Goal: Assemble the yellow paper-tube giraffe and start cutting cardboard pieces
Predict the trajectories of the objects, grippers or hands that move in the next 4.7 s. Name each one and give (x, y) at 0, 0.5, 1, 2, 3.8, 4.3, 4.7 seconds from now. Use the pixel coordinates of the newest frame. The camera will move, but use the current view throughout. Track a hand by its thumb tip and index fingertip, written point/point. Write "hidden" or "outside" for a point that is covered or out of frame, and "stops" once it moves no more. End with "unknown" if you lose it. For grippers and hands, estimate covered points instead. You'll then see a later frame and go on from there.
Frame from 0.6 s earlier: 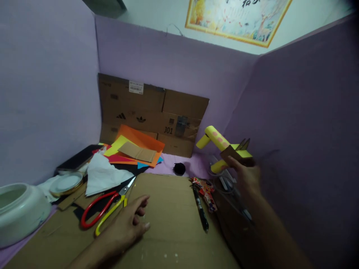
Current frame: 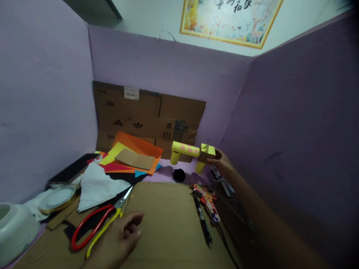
black yarn ball: (179, 175) (179, 175) (179, 175) (177, 229) (177, 236) (180, 240) (181, 233)
black yarn strand: hidden hidden hidden hidden (165, 223) (156, 217) (138, 217)
left hand: (141, 231)/(144, 218) (142, 229)/(143, 218) (140, 231)/(144, 217) (159, 212)/(162, 218) (157, 229)/(158, 226) unknown
right hand: (207, 159)/(209, 148) (202, 163)/(203, 150) (182, 175)/(185, 167) (183, 221)/(175, 217) (186, 227)/(173, 221) (177, 251)/(174, 218) (171, 236)/(179, 210)

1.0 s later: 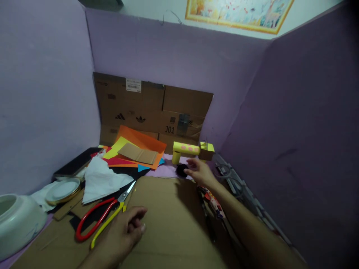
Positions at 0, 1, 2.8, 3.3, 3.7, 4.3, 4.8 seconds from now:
black yarn ball: (181, 170) (180, 225) (180, 231) (182, 235) (183, 228) (161, 201) (161, 201)
black yarn strand: hidden hidden (168, 220) (158, 213) (140, 213) (162, 231) (174, 220)
left hand: (142, 225)/(146, 211) (162, 208)/(165, 214) (160, 225)/(161, 223) unknown
right hand: (185, 171)/(188, 163) (187, 219)/(178, 214) (189, 225)/(176, 218) (180, 249)/(177, 215) (174, 233)/(182, 207) (170, 248)/(164, 231) (198, 219)/(198, 225)

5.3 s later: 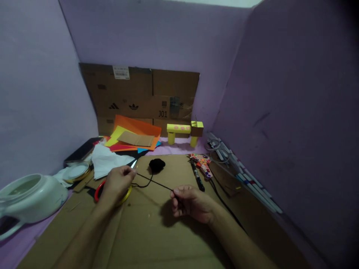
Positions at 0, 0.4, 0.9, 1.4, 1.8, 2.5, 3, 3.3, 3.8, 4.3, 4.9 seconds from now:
black yarn strand: (154, 182) (170, 190) (173, 187) (165, 196) (170, 195) (162, 190) (165, 187) (165, 187) (163, 188) (162, 190) (168, 190)
left hand: (137, 170)/(135, 173) (167, 190)/(173, 186) (173, 191)/(169, 198) (162, 185)/(165, 182) (171, 198)/(175, 198) (158, 181)/(156, 186) (160, 179)/(160, 185) (161, 181)/(161, 186) (159, 180)/(159, 184) (159, 180)/(160, 182) (164, 178)/(163, 183)
right hand: (174, 192)/(171, 197) (172, 193)/(170, 195) (176, 184)/(174, 183) (173, 190)/(174, 194) (170, 197)/(166, 178) (165, 195)/(165, 200) (171, 187)/(170, 192) (171, 186)/(166, 191) (168, 193)/(165, 197) (165, 197)/(162, 198) (172, 194)/(175, 195)

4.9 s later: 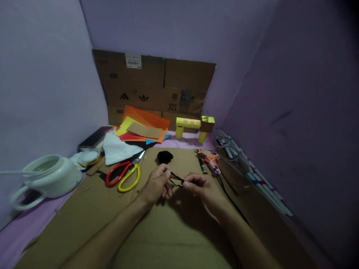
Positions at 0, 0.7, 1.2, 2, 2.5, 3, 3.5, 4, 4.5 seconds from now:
black yarn strand: (177, 180) (184, 182) (182, 183) (179, 190) (178, 192) (180, 183) stops
left hand: (173, 169)/(171, 174) (172, 180)/(176, 184) (169, 183)/(172, 186) (168, 189)/(173, 192) (172, 192)/(177, 196) (176, 183)/(183, 184) (181, 182)/(176, 183) (182, 179)/(176, 179) (182, 181)/(177, 165)
right hand: (181, 184)/(184, 186) (196, 182)/(193, 185) (195, 183)/(191, 186) (211, 165)/(212, 155) (177, 188)/(176, 195) (180, 186)/(183, 190) (180, 184)/(181, 184) stops

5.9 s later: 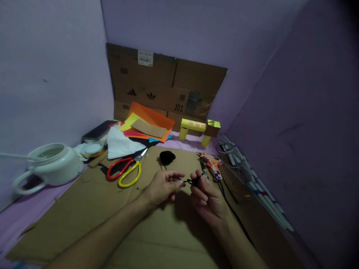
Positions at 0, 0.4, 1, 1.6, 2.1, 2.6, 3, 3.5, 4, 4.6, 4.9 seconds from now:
black yarn strand: (190, 182) (188, 183) (183, 187) (182, 189) (180, 180) (180, 179) (180, 181) (181, 183) (178, 188) (180, 199) (182, 201)
left hand: (188, 182)/(186, 177) (181, 183)/(184, 182) (185, 191)/(189, 184) (182, 188)/(178, 190) (176, 169)/(173, 176) (172, 173)/(171, 179) (171, 176)/(172, 181) (171, 177)/(171, 182) (172, 182)/(172, 186) (179, 192)/(179, 196) (180, 192)/(179, 196)
right hand: (200, 178)/(199, 175) (203, 179)/(201, 173) (184, 188)/(185, 194) (181, 192)/(180, 197) (183, 184)/(181, 184) (187, 184)/(185, 183) (190, 187)/(185, 186) (191, 187)/(187, 188) (197, 178)/(191, 172) (182, 192)/(181, 198) (182, 195)/(183, 199)

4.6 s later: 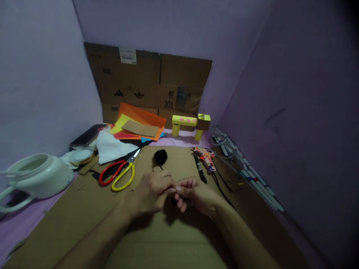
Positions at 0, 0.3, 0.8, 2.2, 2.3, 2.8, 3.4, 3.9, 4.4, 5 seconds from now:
black yarn strand: (174, 196) (175, 198) (176, 180) (177, 176) (179, 176) (173, 179) (173, 185) (175, 184) (181, 178) (181, 174)
left hand: (172, 189)/(173, 193) (173, 189)/(173, 193) (170, 177)/(174, 179) (180, 180)/(172, 182) (182, 179)/(172, 181) (175, 181)/(178, 175) (174, 184)/(173, 186) (178, 182)/(176, 185) (177, 173)/(178, 171) (183, 176)/(176, 189)
right hand: (174, 189)/(175, 194) (174, 192)/(177, 196) (177, 181)/(179, 185) (177, 177)/(175, 177) (179, 176)/(176, 177) (174, 180)/(175, 187) (171, 185)/(172, 191) (174, 185)/(174, 191) (184, 174)/(182, 174) (183, 171)/(179, 167)

